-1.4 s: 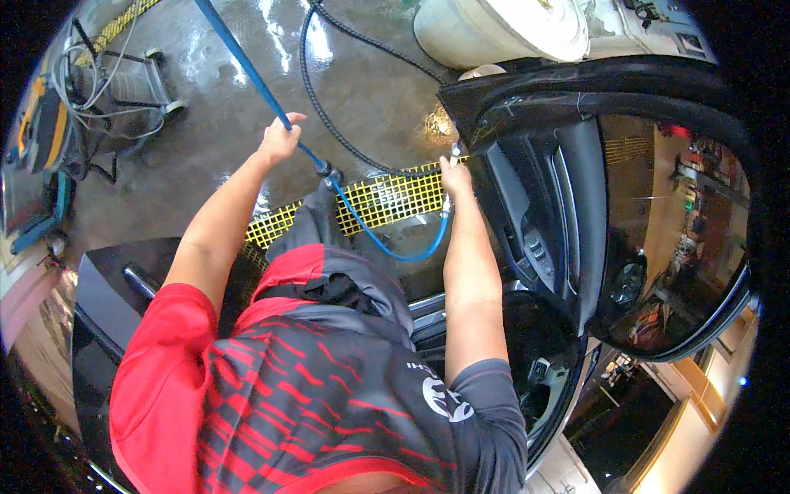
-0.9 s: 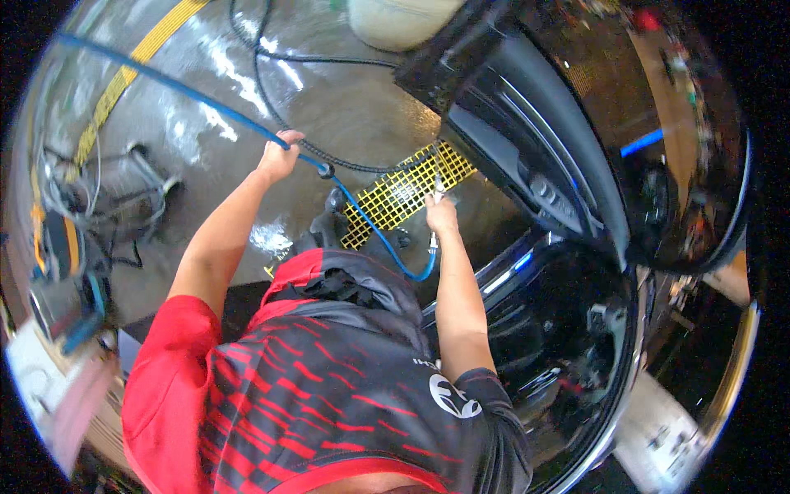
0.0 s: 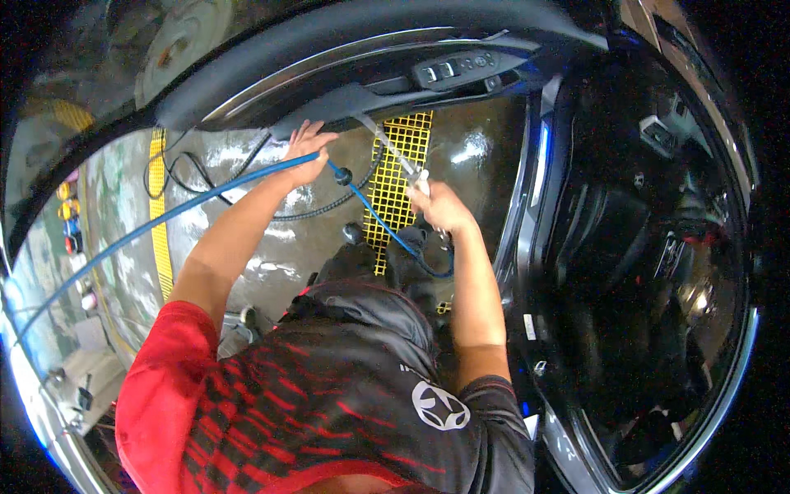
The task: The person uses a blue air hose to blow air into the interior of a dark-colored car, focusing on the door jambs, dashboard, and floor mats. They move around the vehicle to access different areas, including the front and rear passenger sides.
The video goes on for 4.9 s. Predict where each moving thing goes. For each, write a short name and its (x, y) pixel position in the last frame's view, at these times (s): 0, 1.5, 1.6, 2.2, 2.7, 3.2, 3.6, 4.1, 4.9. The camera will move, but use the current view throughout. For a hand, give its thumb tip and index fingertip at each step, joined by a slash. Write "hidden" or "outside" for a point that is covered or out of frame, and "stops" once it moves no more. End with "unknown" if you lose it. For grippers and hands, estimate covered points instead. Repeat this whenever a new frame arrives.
metal air blow gun: (417, 180) (528, 132) (524, 131) (452, 116) (368, 143) (318, 171) (354, 203) (276, 204) (240, 316)
blue air hose: (311, 157) (369, 113) (370, 112) (356, 109) (377, 105) (255, 150) (176, 153) (160, 144) (173, 262)
dark gray car door: (358, 56) outside outside outside outside (264, 24) (243, 29) (222, 30) (226, 72)
left hand: (322, 149)/(334, 135) (369, 95)/(370, 76) (367, 94)/(368, 75) (366, 88)/(355, 70) (383, 96)/(394, 71) (272, 142)/(280, 136) (112, 138)/(110, 124) (122, 115)/(124, 112) (162, 254)/(169, 246)
right hand: (415, 185)/(420, 193) (545, 120)/(529, 122) (550, 115)/(535, 113) (454, 113)/(436, 125) (365, 140)/(356, 146) (313, 171)/(314, 175) (341, 203)/(339, 219) (263, 210)/(277, 223) (229, 324)/(245, 321)

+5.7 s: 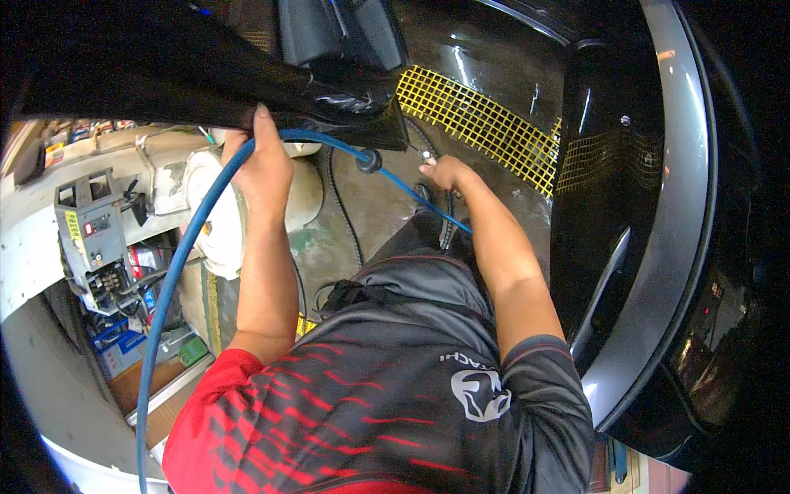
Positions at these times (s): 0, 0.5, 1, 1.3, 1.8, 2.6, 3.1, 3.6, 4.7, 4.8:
metal air blow gun: (427, 158) (431, 150) (437, 183) (314, 200) (191, 35) outside outside outside outside outside
blue air hose: (290, 135) (279, 177) (235, 193) (201, 227) (173, 204) (126, 94) (132, 56) (136, 38) (171, 16) (171, 16)
dark gray car door: (228, 68) (229, 70) (393, 6) outside stops
left hand: (261, 108)/(262, 105) (236, 168)/(225, 149) (180, 200)/(181, 185) (172, 226)/(172, 215) (162, 226)/(162, 215) (88, 157)/(81, 148) (115, 79)/(116, 74) (114, 56)/(113, 53) (141, 20)/(138, 25) (139, 19)/(140, 24)
right hand: (417, 169)/(439, 175) (425, 162)/(447, 172) (422, 190)/(443, 197) (316, 213)/(331, 202) (184, 49)/(211, 40) outside (250, 0)/(262, 2) outside outside/(275, 2) outside/(267, 1)

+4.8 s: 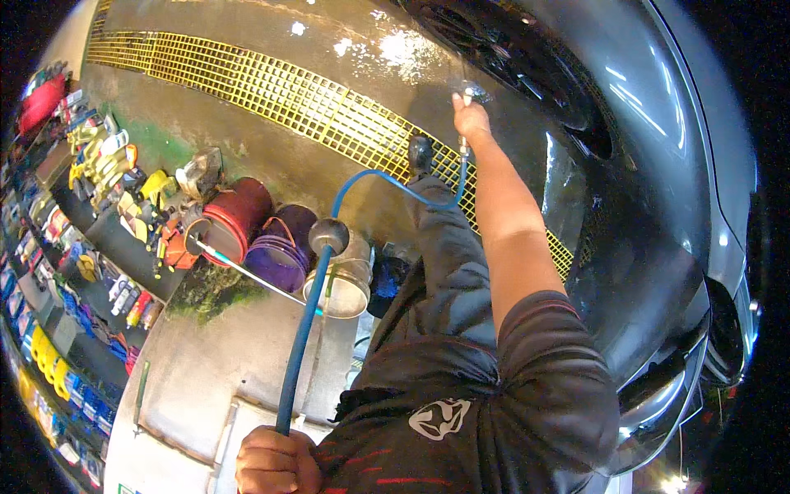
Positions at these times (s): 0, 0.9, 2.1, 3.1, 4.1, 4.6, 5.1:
metal air blow gun: (468, 99) (497, 125) (536, 156) (435, 82) outside outside outside
blue air hose: (312, 296) (115, 279) (281, 319) (160, 311) hidden hidden hidden
right hand: (454, 95)/(466, 111) (483, 132)/(489, 147) (520, 134)/(509, 149) (417, 83)/(424, 97) (358, 26)/(393, 27) outside outside

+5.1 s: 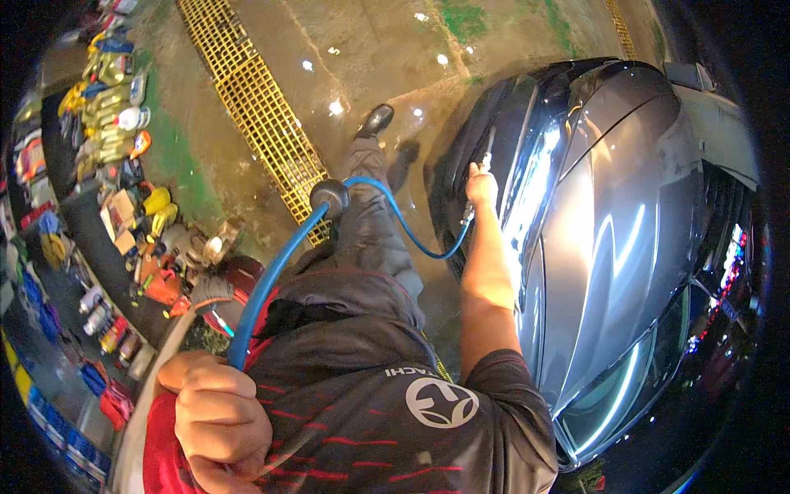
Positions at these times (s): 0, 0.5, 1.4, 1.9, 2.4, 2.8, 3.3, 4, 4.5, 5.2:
metal air blow gun: (485, 164) (508, 177) (567, 55) (605, 36) (608, 24) (584, 21) (556, 43) (554, 30) (594, 26) (615, 36)
blue air hose: (281, 257) outside hidden hidden hidden hidden hidden (682, 34) hidden hidden
right hand: (477, 165)/(481, 174) (497, 193)/(493, 177) (562, 45)/(545, 49) (604, 30)/(590, 24) (609, 17)/(595, 11) (584, 14)/(569, 6) (563, 38)/(545, 30) (558, 30)/(547, 21) (595, 20)/(585, 17) (616, 31)/(605, 28)

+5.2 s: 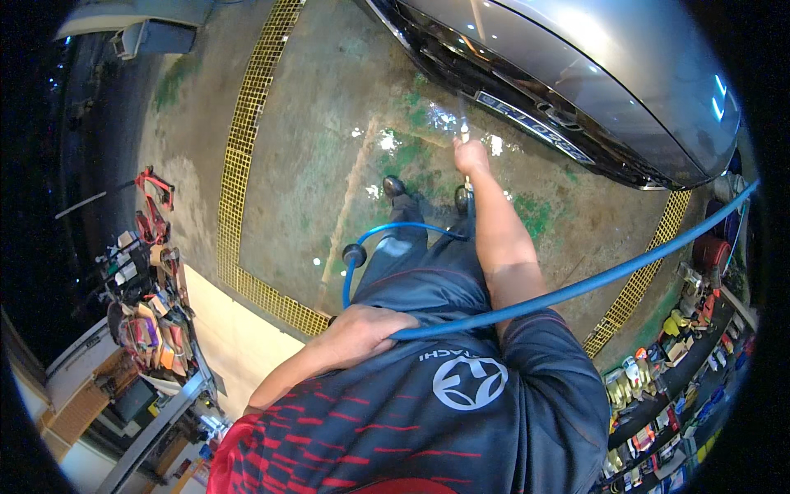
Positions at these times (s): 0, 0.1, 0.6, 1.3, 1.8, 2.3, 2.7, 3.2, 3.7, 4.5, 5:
metal air blow gun: (463, 131) (465, 134) (514, 158) (584, 210) (508, 152) (441, 119) (403, 79) (382, 52) (343, 1) outside outside
blue air hose: (407, 333) (407, 334) (416, 332) (438, 345) (439, 350) (379, 310) (324, 256) (224, 106) (201, 12) hidden hidden
left hand: (395, 339)/(416, 325) (397, 340)/(418, 325) (404, 337)/(429, 322) (429, 347)/(451, 337) (427, 354)/(449, 342) (369, 310)/(380, 303) (309, 256)/(315, 253) (217, 116)/(224, 119) (194, 24)/(199, 26) unknown
right hand: (456, 138)/(467, 149) (454, 141)/(464, 152) (506, 158)/(508, 172) (577, 204)/(572, 214) (497, 160)/(507, 167) (432, 126)/(449, 127) (392, 91)/(414, 91) (373, 66)/(394, 70) (331, 9)/(353, 11) outside outside

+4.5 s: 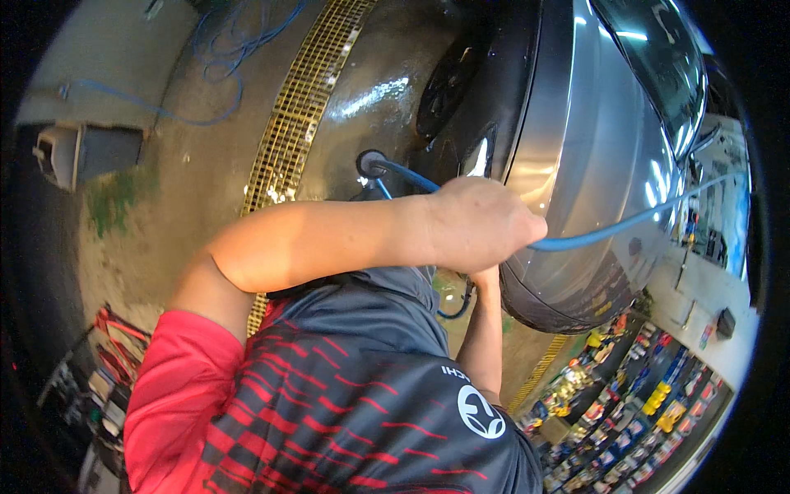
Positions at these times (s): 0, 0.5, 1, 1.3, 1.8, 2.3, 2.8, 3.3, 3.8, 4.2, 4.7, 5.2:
metal air blow gun: (497, 176) (508, 82) (467, 30) (434, 43) (413, 90) (413, 100) (431, 28) (436, 29) (438, 33) (426, 44) (428, 58) (414, 95)
blue air hose: (543, 243) outside outside outside outside outside outside outside outside outside outside outside
left hand: (514, 247)/(513, 235) (439, 2)/outside outside outside outside outside outside outside outside outside outside outside
right hand: (467, 235)/(475, 238) (497, 74)/(498, 89) (457, 22)/(457, 40) (425, 32)/(417, 50) (412, 78)/(394, 89) (408, 91)/(394, 95) (428, 19)/(419, 32) (438, 21)/(423, 24) (433, 22)/(418, 30) (430, 38)/(417, 37) (425, 45)/(414, 58) (417, 82)/(399, 91)

